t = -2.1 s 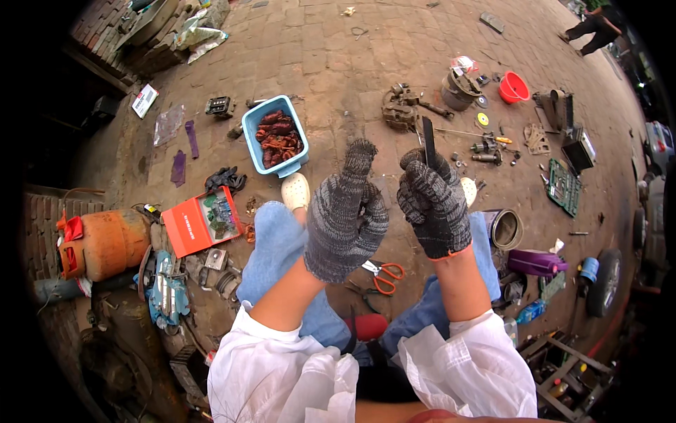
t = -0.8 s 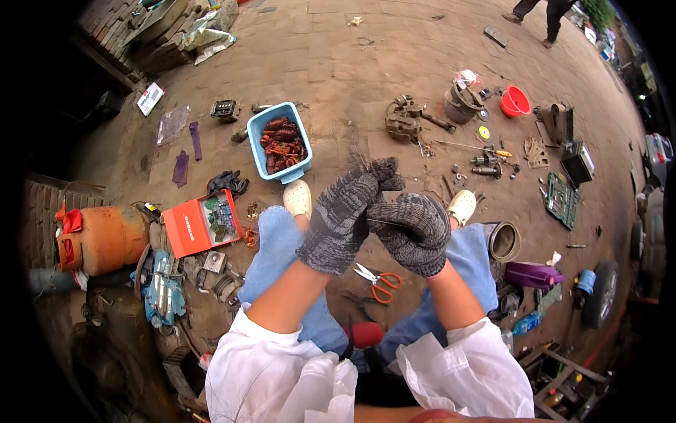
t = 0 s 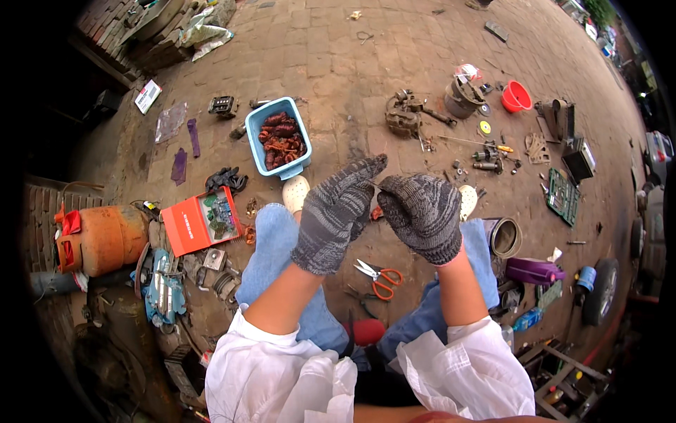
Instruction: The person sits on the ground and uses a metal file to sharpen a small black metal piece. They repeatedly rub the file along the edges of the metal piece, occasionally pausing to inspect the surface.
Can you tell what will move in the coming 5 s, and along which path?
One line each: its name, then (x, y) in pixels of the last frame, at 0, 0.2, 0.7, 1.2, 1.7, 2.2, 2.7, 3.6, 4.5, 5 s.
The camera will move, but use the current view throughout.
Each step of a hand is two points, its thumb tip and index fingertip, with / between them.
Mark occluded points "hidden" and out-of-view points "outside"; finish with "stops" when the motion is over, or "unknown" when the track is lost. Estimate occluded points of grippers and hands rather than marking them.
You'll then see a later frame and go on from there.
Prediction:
flat dark metal file blade: (372, 183) (362, 179) (434, 144) (362, 178) (387, 156) (363, 182) (387, 154) (452, 141) (444, 139) (459, 152)
small thin dark piece: (374, 164) (376, 168) (377, 163) (374, 164) (374, 162) (375, 161) (377, 162) (409, 182) (397, 184) (375, 171)
left hand: (369, 195)/(376, 170) (370, 206)/(378, 178) (372, 195)/(379, 170) (369, 208)/(377, 181) (362, 191)/(378, 176) (367, 195)/(381, 169) (372, 200)/(387, 175) (399, 214)/(404, 185) (383, 200)/(391, 195) (370, 187)/(378, 176)
right hand: (388, 198)/(389, 185) (383, 198)/(383, 182) (434, 163)/(438, 158) (387, 195)/(386, 184) (395, 179)/(397, 169) (382, 191)/(379, 178) (398, 175)/(400, 167) (433, 162)/(429, 157) (429, 160)/(425, 156) (443, 169)/(446, 157)

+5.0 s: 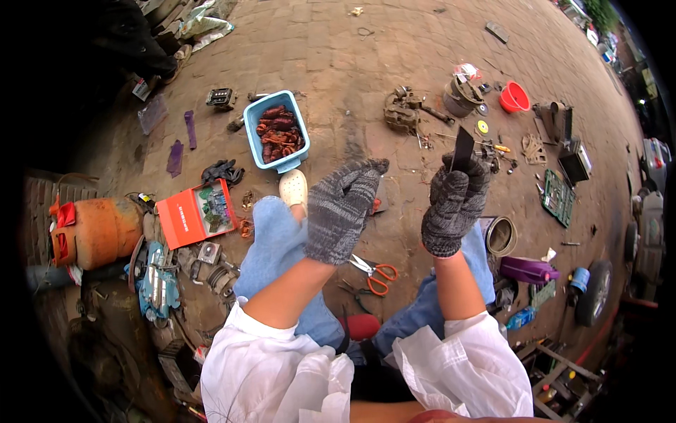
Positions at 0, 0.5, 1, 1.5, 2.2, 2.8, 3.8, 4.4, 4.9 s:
flat dark metal file blade: (463, 148) (424, 138) (423, 146) (449, 135) (483, 135) (496, 138) (438, 144) (438, 177) (420, 297)
left hand: (372, 180)/(380, 169) (370, 182)/(378, 173) (365, 181)/(374, 172) (376, 188)/(384, 168) (392, 203)/(396, 190) (389, 201)/(388, 169) (396, 203)/(405, 198) (367, 235)/(370, 215) (374, 307)/(377, 303)
right hand: (446, 164)/(449, 153) (418, 164)/(419, 156) (414, 171)/(418, 163) (427, 154)/(421, 147) (459, 154)/(452, 150) (465, 154)/(461, 150) (417, 164)/(418, 160) (419, 179)/(422, 173) (391, 282)/(389, 280)

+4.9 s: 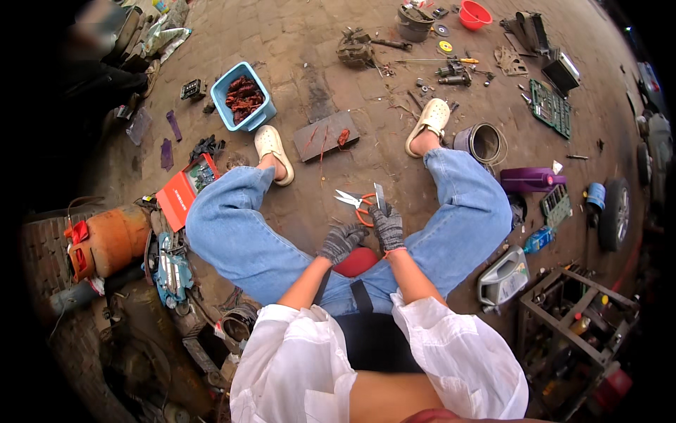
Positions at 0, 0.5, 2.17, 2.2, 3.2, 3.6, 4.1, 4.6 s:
flat dark metal file blade: (379, 196) (365, 198) (357, 207) stops
left hand: (360, 235)/(364, 230) (351, 236)/(352, 233) (281, 128)/(285, 115) (283, 131)/(287, 118) (314, 151)/(311, 150) (332, 145)/(327, 144) (336, 143)/(325, 144) (329, 167)/(326, 170)
right hand: (371, 205)/(371, 205) (362, 209)/(366, 208) (404, 181)/(410, 183) (404, 180)/(410, 181) (379, 191)/(389, 195) (373, 199)/(380, 199) (377, 195)/(385, 191) (371, 199)/(375, 197)

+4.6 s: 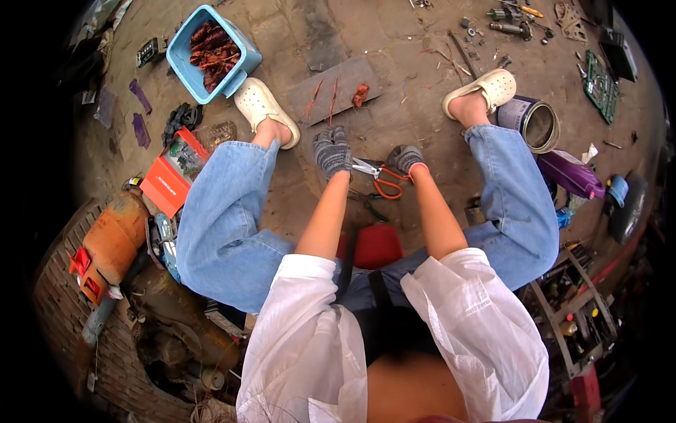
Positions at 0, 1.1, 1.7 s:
flat dark metal file blade: (373, 164) hidden (476, 67)
left hand: (339, 131)/(335, 132) (351, 136)/(354, 130) (408, 157)/(421, 142)
right hand: (390, 159)/(394, 155) (409, 170)/(415, 168) (432, 76)/(421, 70)

